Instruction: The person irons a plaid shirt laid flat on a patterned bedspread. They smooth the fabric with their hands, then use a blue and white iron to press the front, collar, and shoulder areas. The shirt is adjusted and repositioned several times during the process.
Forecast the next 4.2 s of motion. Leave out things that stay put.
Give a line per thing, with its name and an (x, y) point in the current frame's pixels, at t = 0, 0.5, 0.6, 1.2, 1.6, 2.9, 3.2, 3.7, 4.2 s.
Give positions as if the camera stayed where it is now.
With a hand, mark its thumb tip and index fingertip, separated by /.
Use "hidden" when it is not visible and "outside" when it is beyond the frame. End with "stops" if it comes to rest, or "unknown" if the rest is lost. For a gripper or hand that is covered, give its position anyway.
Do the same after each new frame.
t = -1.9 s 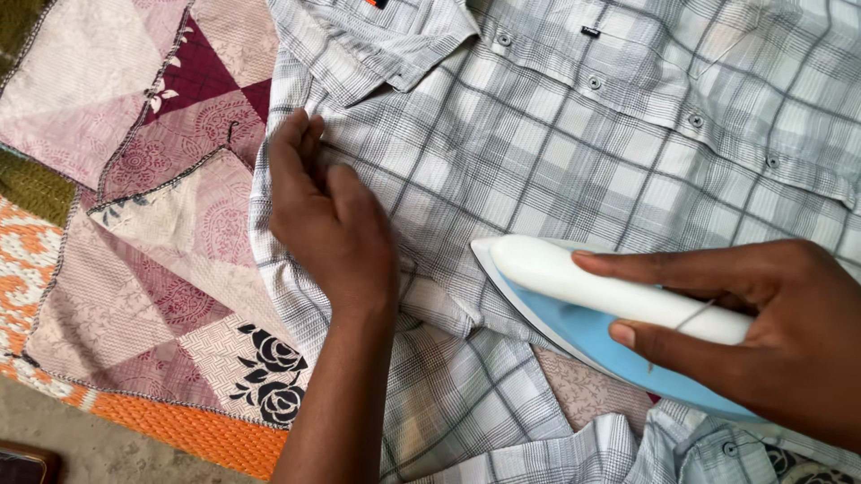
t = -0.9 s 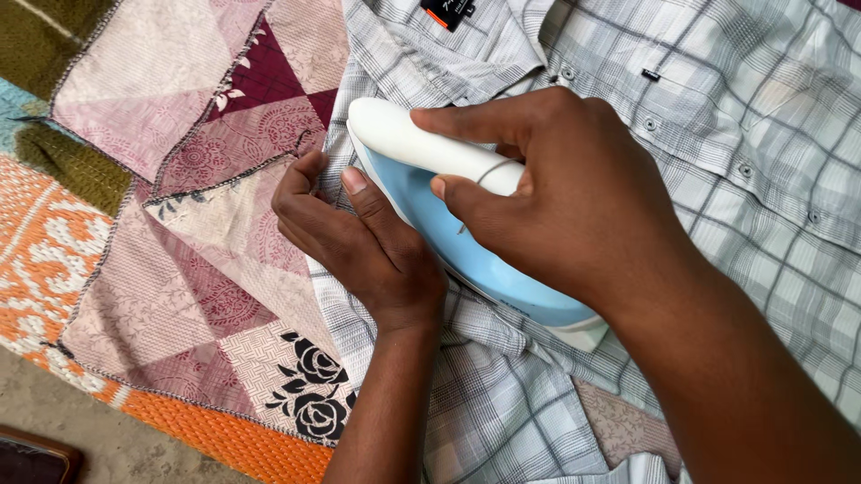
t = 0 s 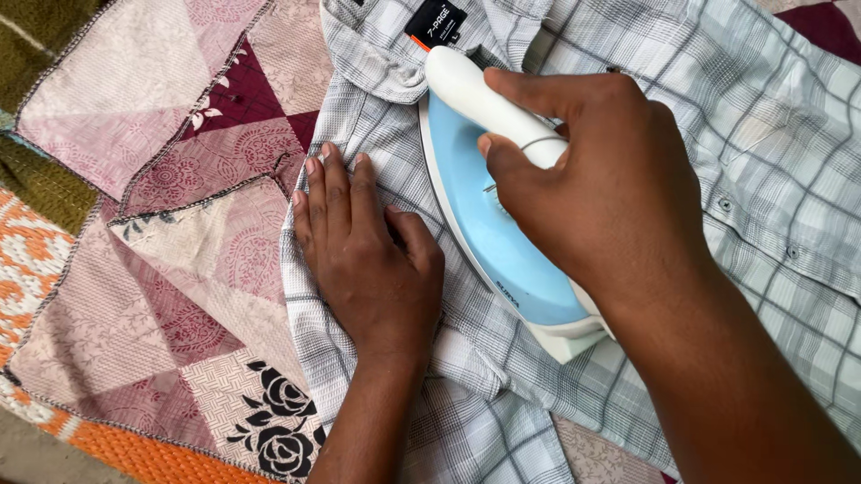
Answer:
blue and white iron: (509, 208) (541, 206) (538, 182) (683, 328) (675, 282) (702, 188) (781, 136) (756, 141) (760, 140)
left hand: (388, 212)/(360, 160) (412, 218)/(367, 135) (416, 213)/(363, 136) (421, 199)/(351, 138) (505, 194)/(478, 122) (540, 107)/(501, 43) (543, 99)/(471, 46) (551, 109)/(530, 2) (589, 46)/outside
right hand: (490, 151)/(506, 75) (525, 141)/(548, 72) (523, 111)/(545, 43) (684, 278)/(717, 215) (681, 238)/(729, 173) (711, 115)/(743, 57) (809, 47)/outside (772, 56)/(801, 12) (775, 51)/(806, 2)

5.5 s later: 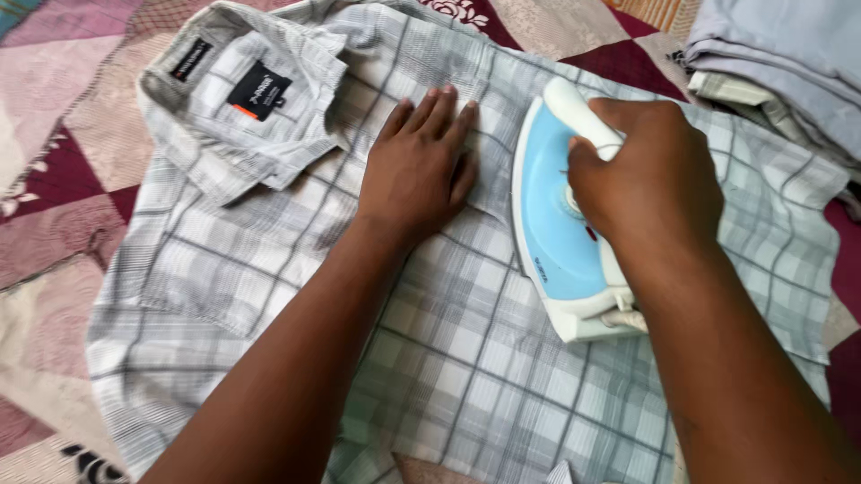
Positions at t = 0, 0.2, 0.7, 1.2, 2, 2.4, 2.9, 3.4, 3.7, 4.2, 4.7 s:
blue and white iron: (574, 212) (569, 197) (636, 280) (689, 254) (731, 322) (749, 277) (770, 333) (771, 287) (819, 316) (830, 286) (831, 308)
left hand: (470, 155)/(468, 96) (483, 164)/(466, 109) (487, 163)/(461, 103) (495, 169)/(457, 105) (571, 201)/(566, 131) (570, 202)/(567, 132) (564, 203)/(566, 131) stops
right hand: (575, 148)/(602, 111) (570, 131)/(598, 88) (630, 222)/(659, 176) (695, 195)/(725, 161) (740, 266)/(774, 227) (770, 222)/(804, 194) (798, 280)/(831, 246) (803, 226)/(827, 202) (845, 257)/outside outside outside

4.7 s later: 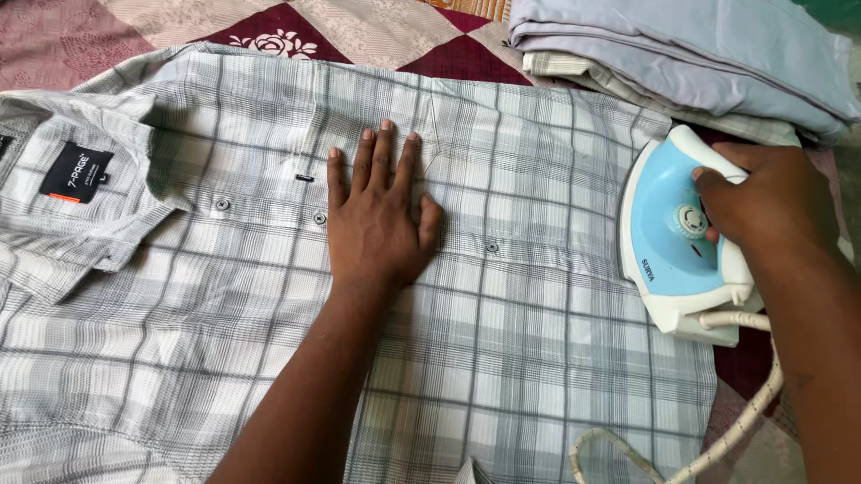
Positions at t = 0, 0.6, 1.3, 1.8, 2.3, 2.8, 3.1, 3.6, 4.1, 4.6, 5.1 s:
blue and white iron: (687, 234) (716, 252) (554, 198) (428, 146) (396, 141) (358, 142) (277, 133) (225, 120) (251, 113) (244, 3) (321, 166)
left hand: (424, 206)/(406, 139) (424, 208)/(406, 140) (410, 204)/(342, 138) (397, 203)/(325, 147) (383, 198)/(330, 163) (364, 263)/(304, 209) (317, 278)/(267, 222) (307, 268)/(255, 218) (305, 265)/(247, 222) (303, 265)/(246, 222) (299, 263)/(236, 223)
right hand: (702, 180)/(718, 157) (724, 190)/(737, 163) (532, 147)/(535, 115) (388, 118)/(405, 104) (347, 119)/(375, 112) (299, 105)/(335, 116) (213, 102)/(261, 104) (143, 88)/(180, 63) (174, 71)/(221, 47) outside (254, 140)/(293, 111)

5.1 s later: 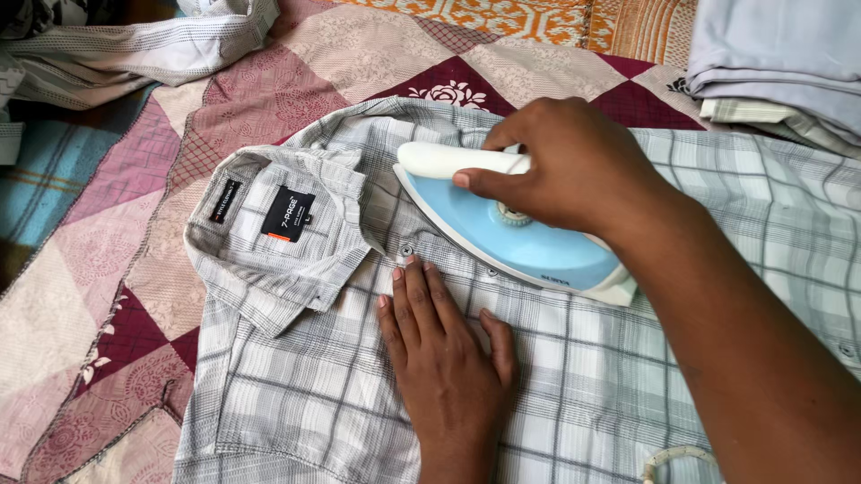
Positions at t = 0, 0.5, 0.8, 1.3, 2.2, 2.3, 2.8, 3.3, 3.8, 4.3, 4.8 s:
blue and white iron: (514, 218) (436, 192) (536, 199) (488, 203) (573, 217) (585, 221) (692, 245) (664, 224) (784, 263) (742, 229) outside
left hand: (480, 312)/(421, 267) (476, 308)/(421, 265) (475, 309)/(422, 267) (475, 307)/(436, 257) (472, 304)/(435, 264) stops
right hand: (458, 193)/(486, 162) (383, 155)/(414, 128) (485, 173)/(509, 151) (441, 164)/(470, 151) (528, 179)/(550, 159) (537, 190)/(556, 162) (649, 217)/(667, 192) (619, 193)/(642, 181) (737, 233)/(753, 212) (703, 199)/(716, 179) (851, 226)/outside

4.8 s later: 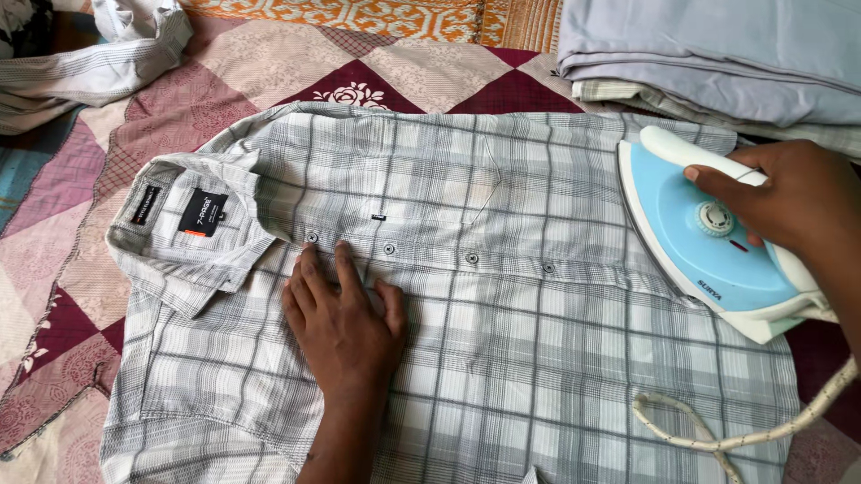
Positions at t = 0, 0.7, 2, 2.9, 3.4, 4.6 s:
blue and white iron: (717, 229) (690, 197) (734, 233) (769, 242) (765, 218) (751, 238)
left hand: (378, 283)/(335, 245) (527, 301)/(500, 243) (523, 275)/(478, 230) stops
right hand: (689, 181)/(717, 191) (687, 134)/(714, 167) (720, 170)/(750, 195) (752, 180)/(780, 207) (750, 152)/(782, 178) (729, 174)/(749, 195)

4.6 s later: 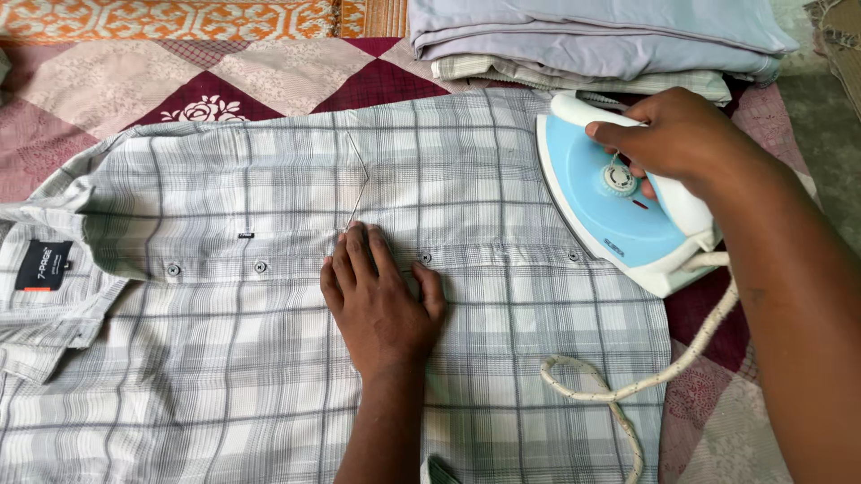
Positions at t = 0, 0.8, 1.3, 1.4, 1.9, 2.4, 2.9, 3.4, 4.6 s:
blue and white iron: (623, 191) (486, 168) (609, 167) (654, 179) (740, 233) (792, 264) outside outside outside
left hand: (416, 267)/(367, 229) (419, 268)/(370, 229) (420, 267)/(371, 230) (418, 267)/(371, 230) (422, 274)/(374, 238) (568, 397)/(540, 370) (756, 439)/(737, 424) (730, 389)/(730, 379) (700, 354)/(687, 349)
right hand: (590, 133)/(616, 150) (436, 140)/(466, 117) (611, 116)/(633, 135) (676, 118)/(680, 153) (796, 217)/(768, 231) (786, 287)/(801, 263) outside outside (804, 346)/(839, 333)

